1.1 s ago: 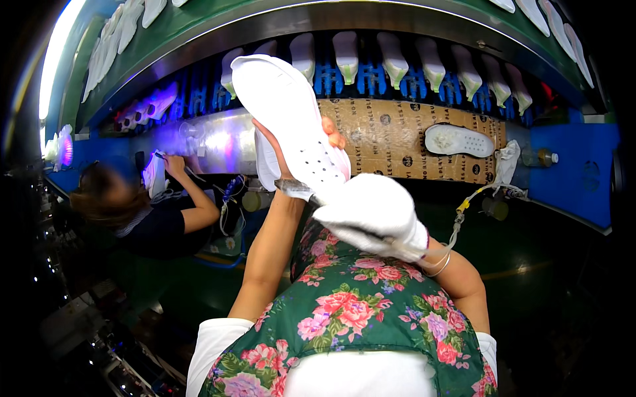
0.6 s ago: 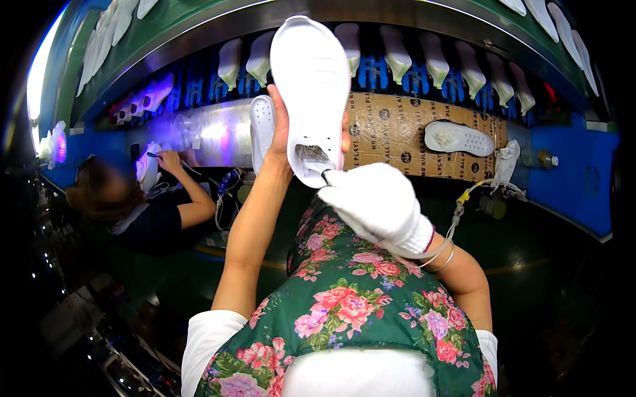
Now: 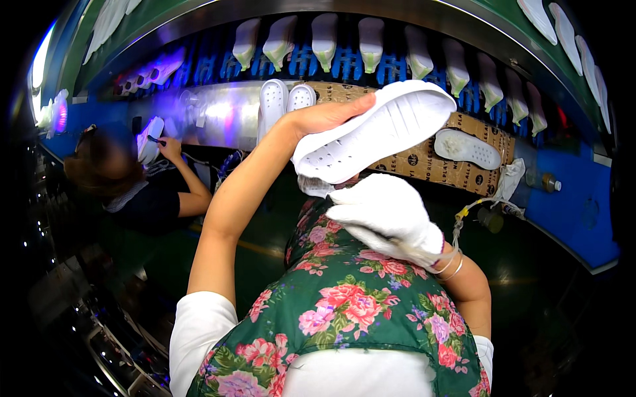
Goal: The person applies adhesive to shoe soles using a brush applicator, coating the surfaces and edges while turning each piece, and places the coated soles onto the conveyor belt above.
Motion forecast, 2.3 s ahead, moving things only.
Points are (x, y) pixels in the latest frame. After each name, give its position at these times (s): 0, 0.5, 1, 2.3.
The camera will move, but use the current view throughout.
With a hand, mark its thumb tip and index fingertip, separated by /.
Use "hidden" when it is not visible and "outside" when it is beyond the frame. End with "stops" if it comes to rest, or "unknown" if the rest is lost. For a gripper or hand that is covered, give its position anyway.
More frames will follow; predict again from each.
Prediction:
white shoe sole: (373, 132) (372, 131) (377, 125) (364, 109)
adhesive brush applicator with hose: (328, 193) (335, 196) (403, 140) (353, 129)
left hand: (373, 91)/(386, 116) (394, 97)/(379, 125) (362, 111)/(389, 109) (333, 136)/(387, 132)
right hand: (348, 226)/(332, 213) (355, 221)/(345, 213) (414, 154)/(416, 140) (359, 168)/(356, 147)

